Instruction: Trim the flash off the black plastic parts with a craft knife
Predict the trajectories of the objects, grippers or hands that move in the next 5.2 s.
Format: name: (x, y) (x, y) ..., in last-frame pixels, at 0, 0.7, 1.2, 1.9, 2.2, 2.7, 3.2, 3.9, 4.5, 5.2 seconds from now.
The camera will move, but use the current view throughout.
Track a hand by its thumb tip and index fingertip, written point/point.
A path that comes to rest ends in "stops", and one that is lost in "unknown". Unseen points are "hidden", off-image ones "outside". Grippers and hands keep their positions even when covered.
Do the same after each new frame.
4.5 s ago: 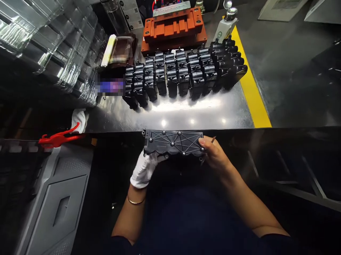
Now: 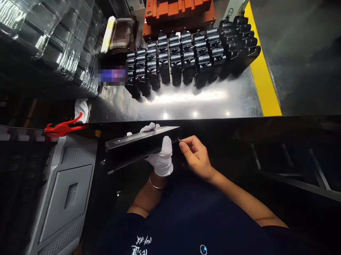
black ribbed plastic housing: (141, 147) (132, 134) (144, 134) (161, 135) (172, 141) (173, 160) (171, 172) (180, 151) (184, 142) (187, 148)
craft knife: (180, 140) (189, 142) (187, 143) (184, 159) (186, 149) (201, 138) (218, 134) (194, 131) (205, 132) (210, 149)
left hand: (167, 134)/(142, 125) (143, 131)/(127, 125) (161, 134)/(142, 124) (158, 129)/(161, 131) (176, 137)/(172, 132) (175, 154)/(181, 150) (175, 167)/(186, 166) (185, 157)/(183, 152) (189, 156)/(178, 136) (190, 165)/(179, 139)
right hand: (179, 144)/(180, 146) (191, 145)/(190, 145) (185, 144)/(184, 145) (186, 161)/(183, 161) (188, 149)/(185, 150) (201, 140)/(200, 140) (199, 147)/(199, 145) (195, 133)/(194, 138) (207, 136)/(203, 136) (199, 158)/(217, 155)

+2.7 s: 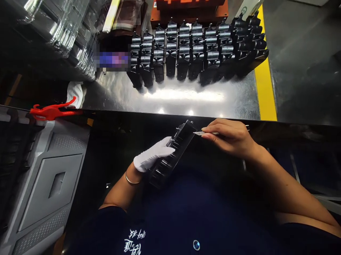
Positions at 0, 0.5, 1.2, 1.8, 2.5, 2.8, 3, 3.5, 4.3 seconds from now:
black ribbed plastic housing: (172, 154) (170, 165) (180, 146) (184, 137) (186, 144) (186, 144) (185, 142) (180, 146) (184, 155)
craft knife: (204, 134) (220, 132) (196, 128) (208, 129) (211, 146) (211, 146) (211, 142) (207, 141) (207, 152)
left hand: (176, 148)/(181, 145) (174, 161)/(184, 161) (185, 152)/(182, 147) (189, 151)/(179, 132) (188, 160)/(179, 134) (188, 159)/(178, 134) (186, 155)/(178, 137) (181, 151)/(176, 141) (175, 156)/(183, 152)
right hand: (204, 136)/(202, 136) (201, 143)/(199, 141) (198, 129)/(194, 134) (210, 133)/(205, 133) (200, 153)/(216, 153) (200, 152)/(216, 153) (200, 148)/(213, 149) (212, 141)/(208, 146) (205, 156)/(215, 162)

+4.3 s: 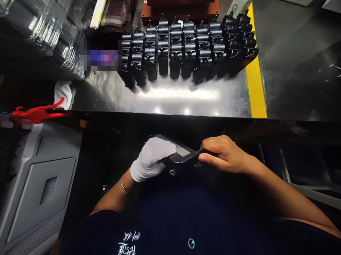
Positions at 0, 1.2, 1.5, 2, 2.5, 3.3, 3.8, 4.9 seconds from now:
black ribbed plastic housing: (178, 154) (175, 153) (176, 153) (176, 153) (176, 153) (173, 131) (164, 136) (168, 140)
craft knife: (200, 152) (193, 149) (195, 146) (197, 146) (196, 145) (205, 137) (180, 148) (191, 139)
left hand: (169, 156)/(177, 152) (173, 152)/(176, 144) (175, 150)/(178, 145) (176, 149)/(181, 144) (177, 148)/(181, 144) (155, 135)/(143, 125) (160, 133)/(166, 128) (169, 138)/(174, 136)
right hand: (199, 156)/(209, 160) (187, 163)/(197, 151) (188, 162)/(198, 149) (189, 160)/(202, 149) (190, 159)/(204, 151) (188, 134)/(189, 137) (183, 147)/(182, 154) (191, 141)/(192, 141)

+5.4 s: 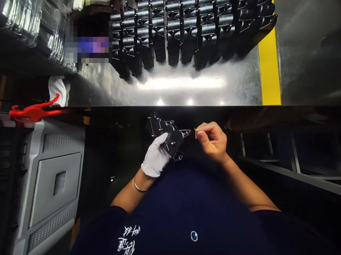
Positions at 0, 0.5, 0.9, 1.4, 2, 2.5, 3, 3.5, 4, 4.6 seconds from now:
black ribbed plastic housing: (167, 135) (170, 139) (164, 136) (166, 136) (169, 137) (168, 139) (175, 151) (155, 129) (164, 134) (156, 135)
craft knife: (195, 130) (189, 131) (190, 156) (197, 149) (197, 146) (196, 146) (211, 133) (202, 137) (207, 132) (183, 125)
left hand: (167, 135)/(169, 131) (173, 151)/(176, 136) (170, 150)/(166, 121) (171, 143)/(171, 131) (171, 143)/(174, 137) (171, 140)/(174, 138) (173, 143)/(183, 149) (161, 135)/(159, 125) (163, 134)/(170, 126) (157, 137)/(158, 130)
right hand: (197, 131)/(199, 135) (191, 129)/(191, 138) (187, 175)/(197, 161) (187, 162)/(201, 155) (189, 158)/(199, 149) (187, 155)/(204, 152) (196, 147)/(191, 121) (187, 140)/(180, 130) (188, 131)/(188, 136) (186, 125)/(186, 132)

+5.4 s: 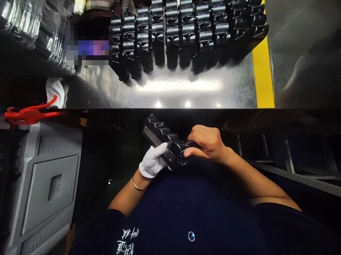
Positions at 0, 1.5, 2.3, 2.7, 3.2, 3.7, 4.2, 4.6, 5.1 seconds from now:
black ribbed plastic housing: (166, 140) (159, 134) (170, 136) (167, 135) (166, 136) (168, 143) (164, 137) (161, 137) (160, 136)
craft knife: (190, 142) (197, 130) (191, 128) (189, 135) (189, 135) (202, 122) (190, 134) (184, 132) (184, 130)
left hand: (167, 142)/(172, 136) (150, 132)/(156, 120) (166, 137)/(168, 131) (164, 137)/(168, 127) (166, 138)/(171, 127) (173, 144)/(172, 145) (170, 140)/(172, 139) (166, 138)/(169, 135) (165, 138)/(169, 132)
right hand: (183, 155)/(192, 147) (198, 130)/(191, 141) (192, 129)/(187, 138) (190, 137)/(184, 139) (190, 136)/(185, 140) (203, 122)/(194, 128) (190, 136)/(185, 142) (184, 133)/(181, 138) (182, 131)/(179, 137)

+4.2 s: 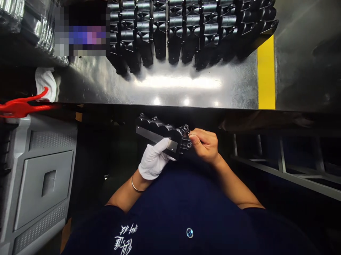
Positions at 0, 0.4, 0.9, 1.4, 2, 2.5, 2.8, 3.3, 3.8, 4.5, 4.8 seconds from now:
black ribbed plastic housing: (163, 136) (159, 135) (158, 135) (162, 135) (160, 144) (145, 135) (145, 136) (151, 137) (148, 137) (150, 137) (154, 135)
craft knife: (190, 133) (184, 131) (183, 129) (186, 136) (197, 119) (183, 143) (183, 144) (194, 137) (186, 140) (186, 139) (186, 143)
left hand: (169, 138)/(171, 138) (164, 137)/(168, 133) (164, 136)/(168, 131) (165, 137)/(165, 134) (165, 144)/(166, 154) (161, 143)/(153, 124) (164, 144)/(159, 130) (165, 141)/(162, 142) (166, 141)/(162, 135) (167, 141)/(162, 131) (168, 142)/(168, 142)
right hand: (190, 136)/(184, 141) (183, 132)/(180, 137) (181, 130)/(178, 136) (190, 137)/(184, 141) (197, 120)/(191, 127) (185, 144)/(186, 148) (184, 143)/(188, 149) (187, 137)/(189, 136) (184, 143)/(186, 142) (186, 140)/(188, 145) (185, 145)/(191, 150)

